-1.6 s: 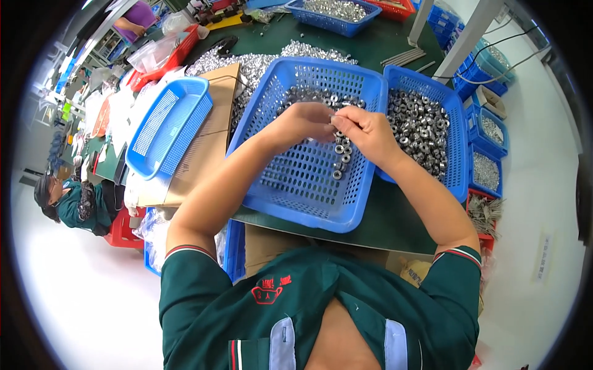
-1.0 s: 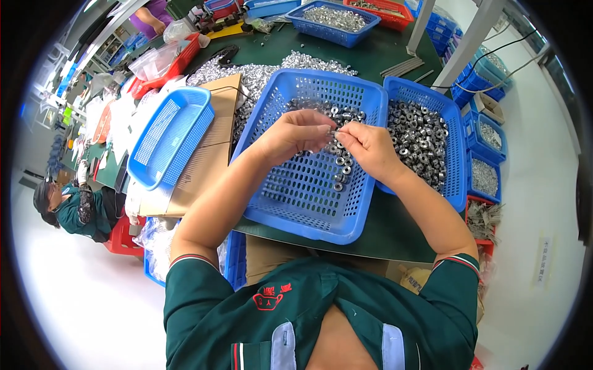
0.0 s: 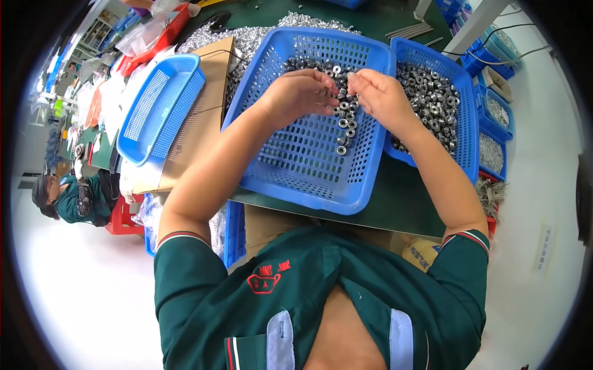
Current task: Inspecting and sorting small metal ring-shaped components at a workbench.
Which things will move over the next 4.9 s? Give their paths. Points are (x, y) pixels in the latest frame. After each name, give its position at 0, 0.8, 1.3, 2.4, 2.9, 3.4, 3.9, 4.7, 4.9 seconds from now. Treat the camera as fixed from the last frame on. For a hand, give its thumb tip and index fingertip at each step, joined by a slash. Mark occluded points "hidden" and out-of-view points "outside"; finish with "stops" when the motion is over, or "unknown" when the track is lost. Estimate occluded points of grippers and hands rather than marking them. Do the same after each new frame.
small clear plastic bag: (332, 85) (327, 95) (324, 78) (324, 97) (325, 86) (325, 77) (328, 88) (325, 88) (329, 82)
left hand: (329, 88)/(335, 89) (328, 87)/(334, 84) (331, 87)/(331, 92) (344, 159)/(337, 144) (328, 87)/(331, 90) (332, 87)/(327, 95) (331, 80)/(329, 87) (341, 130)/(337, 125) (330, 87)/(327, 88)
right hand: (351, 78)/(354, 98) (350, 89)/(350, 92) (346, 103)/(352, 103) (348, 88)/(356, 97) (344, 99)/(348, 101) (343, 107)/(354, 109) (343, 91)/(354, 104) (345, 89)/(355, 101) (349, 91)/(355, 98)

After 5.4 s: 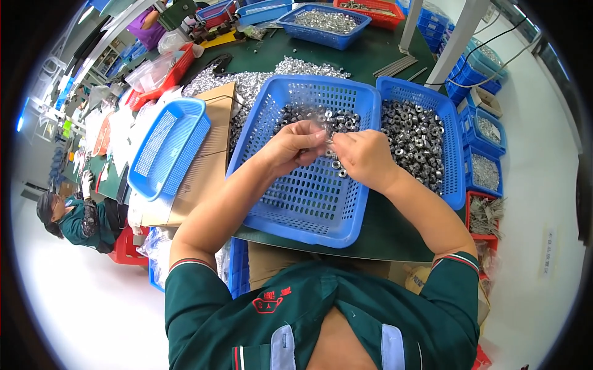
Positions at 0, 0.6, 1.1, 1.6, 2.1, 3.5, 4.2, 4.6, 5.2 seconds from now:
small clear plastic bag: (318, 123) (319, 146) (320, 144) (321, 142) (310, 139) (314, 144) (315, 126) (316, 142) (310, 133)
left hand: (322, 132)/(321, 137) (320, 124)/(315, 124) (423, 174)/(430, 170) (352, 84)/(352, 76) (335, 177)/(345, 160) (319, 138)/(321, 134) (322, 131)/(320, 137) (327, 132)/(324, 133) (326, 168)/(322, 159)
right hand: (334, 148)/(344, 149) (326, 135)/(334, 143) (325, 166)/(316, 151) (332, 132)/(341, 135) (341, 126)/(344, 131) (333, 139)/(335, 137) (334, 145)/(343, 146) (334, 139)/(342, 148) (337, 133)/(339, 141)

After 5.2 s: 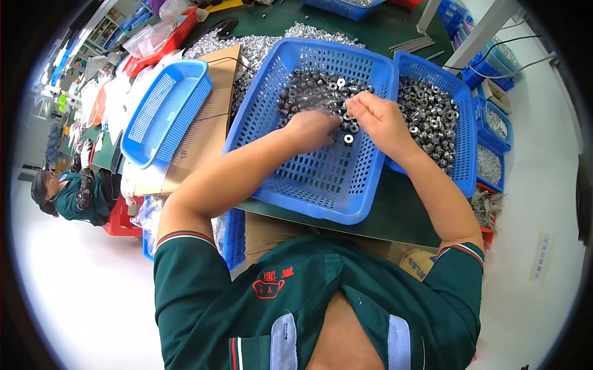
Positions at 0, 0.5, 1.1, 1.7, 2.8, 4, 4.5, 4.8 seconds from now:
small clear plastic bag: (321, 101) (329, 107) (328, 97) (326, 100) (327, 87) hidden (318, 106) (314, 92)
left hand: (333, 139)/(329, 130) (334, 91)/(340, 95) (339, 94)/(337, 101) (349, 142)/(351, 131) (342, 96)/(337, 98) (433, 157)/(435, 153) (363, 49)/(364, 46) (327, 121)/(333, 115)
right hand: (350, 103)/(352, 111) (351, 105)/(353, 107) (347, 110)/(357, 117) (354, 96)/(355, 107) (348, 112)/(358, 117) (334, 143)/(322, 128) (351, 97)/(356, 103) (353, 100)/(356, 106)

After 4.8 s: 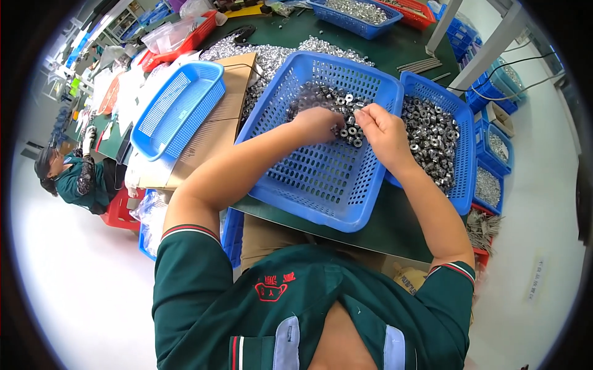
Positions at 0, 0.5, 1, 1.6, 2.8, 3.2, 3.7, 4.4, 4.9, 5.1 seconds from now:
small clear plastic bag: (322, 104) (328, 125) (333, 116) (326, 125) (329, 125) (332, 105) (329, 126) (327, 107) (333, 106) (332, 121)
left hand: (332, 133)/(338, 128) (344, 107)/(348, 105) (348, 99)/(347, 111) (353, 102)/(355, 106) (338, 96)/(342, 100) (347, 108)/(345, 115) (354, 104)/(351, 108) (341, 141)/(342, 132) (346, 124)/(347, 126) (343, 101)/(348, 106)

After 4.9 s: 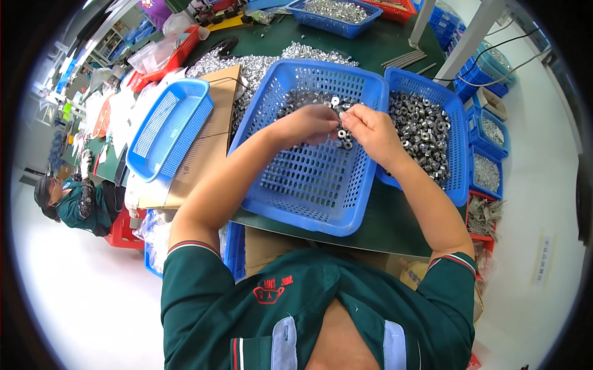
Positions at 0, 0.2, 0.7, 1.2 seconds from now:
small clear plastic bag: (320, 113) (320, 127) (324, 109) (321, 131)
left hand: (334, 128)/(336, 130) (328, 106)/(334, 111) (330, 113)/(329, 120) (329, 115)/(326, 118)
right hand: (344, 116)/(347, 124) (345, 116)/(347, 121) (339, 132)/(352, 135) (333, 125)/(342, 131)

